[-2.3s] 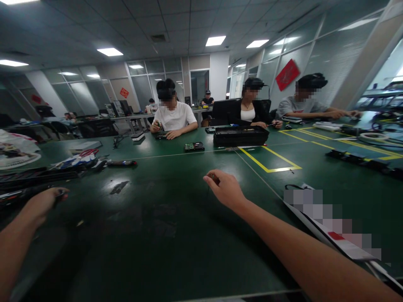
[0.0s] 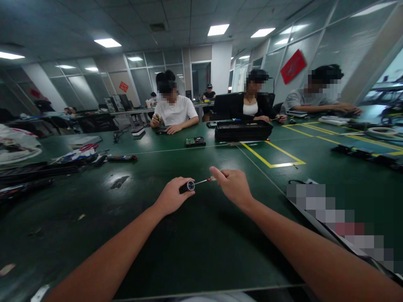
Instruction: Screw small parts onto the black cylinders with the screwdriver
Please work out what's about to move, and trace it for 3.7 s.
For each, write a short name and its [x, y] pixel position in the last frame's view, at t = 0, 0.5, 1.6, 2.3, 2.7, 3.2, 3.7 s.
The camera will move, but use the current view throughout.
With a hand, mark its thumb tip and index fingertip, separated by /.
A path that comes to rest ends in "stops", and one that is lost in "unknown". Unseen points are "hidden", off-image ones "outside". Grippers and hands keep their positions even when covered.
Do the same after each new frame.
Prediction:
thin screwdriver: [208, 180] [208, 181] [208, 182] [207, 178] [212, 177] [221, 166] [220, 165]
black cylinder with silver rim: [187, 187] [187, 186] [188, 189] [188, 188] [187, 186] [187, 183] [207, 183]
left hand: [193, 192]/[195, 183] [193, 191]/[194, 182] [194, 193]/[195, 184] [194, 192]/[195, 182] [192, 191]/[193, 182] [191, 187]/[192, 176] [213, 189]/[207, 186]
right hand: [211, 168]/[219, 186] [210, 172]/[207, 182] [212, 172]/[207, 176] [211, 171]/[211, 173] [221, 166]/[218, 171] [231, 159]/[226, 163] [231, 159]/[227, 162]

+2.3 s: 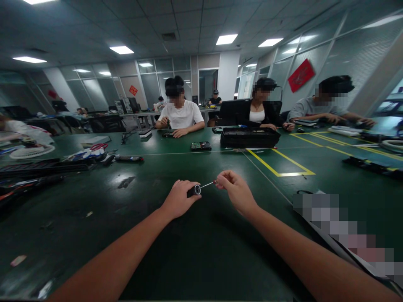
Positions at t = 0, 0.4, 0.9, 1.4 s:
thin screwdriver: [213, 182] [218, 181] [228, 171] [228, 170]
black cylinder with silver rim: [194, 191] [193, 190] [193, 187] [212, 188]
left hand: [200, 196]/[201, 185] [198, 194]/[199, 185] [197, 191]/[198, 179] [218, 194]/[212, 191]
right hand: [219, 176]/[218, 178] [228, 171]/[224, 176] [239, 165]/[234, 168] [239, 165]/[234, 168]

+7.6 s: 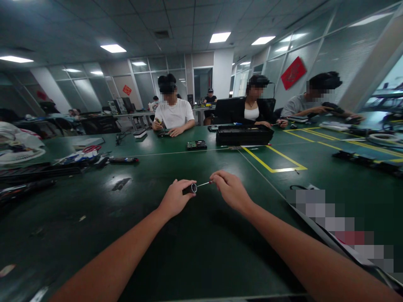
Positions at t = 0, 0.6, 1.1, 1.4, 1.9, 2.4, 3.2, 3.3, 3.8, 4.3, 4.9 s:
thin screwdriver: [210, 182] [210, 184] [212, 185] [210, 181] [211, 183] [210, 183] [210, 179] [211, 178] [217, 174] stops
black cylinder with silver rim: [190, 189] [189, 188] [191, 191] [190, 189] [190, 189] [190, 190] [190, 189] [191, 188] [188, 187] [191, 184] [179, 175]
left hand: [193, 194]/[197, 182] [192, 192]/[196, 181] [195, 195]/[198, 183] [195, 193]/[197, 182] [195, 194]/[198, 182] [195, 194]/[197, 182] [195, 194]/[198, 181] [195, 192]/[198, 179] [191, 190]/[193, 178] [197, 187]/[195, 184] [186, 176]/[185, 178]
right hand: [214, 175]/[210, 182] [214, 175]/[209, 177] [215, 173]/[211, 177] [214, 176]/[211, 172] [215, 176]/[211, 172] [213, 177]/[211, 172] [216, 175]/[214, 173] [218, 171]/[215, 174] [225, 167]/[223, 171] stops

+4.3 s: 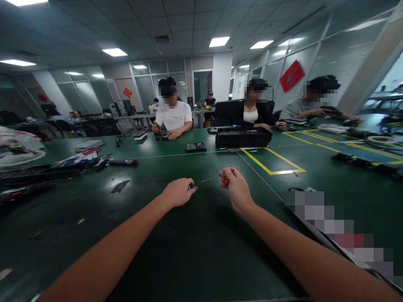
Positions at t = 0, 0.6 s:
black cylinder with silver rim: [190, 186] [178, 178]
left hand: [196, 190]/[194, 186] [185, 179]/[184, 180]

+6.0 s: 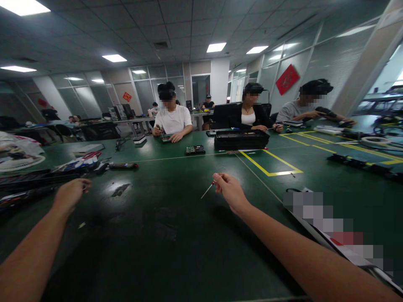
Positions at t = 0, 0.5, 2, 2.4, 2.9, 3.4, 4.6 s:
black cylinder with silver rim: hidden [183, 187] [185, 190] [186, 190] [188, 193] [188, 195] [192, 195]
left hand: [83, 183]/[90, 182] [186, 193]/[188, 183] [191, 194]/[192, 182] [191, 195]/[192, 182] [192, 198]/[195, 186] [193, 199]/[196, 187] [194, 200]/[198, 189]

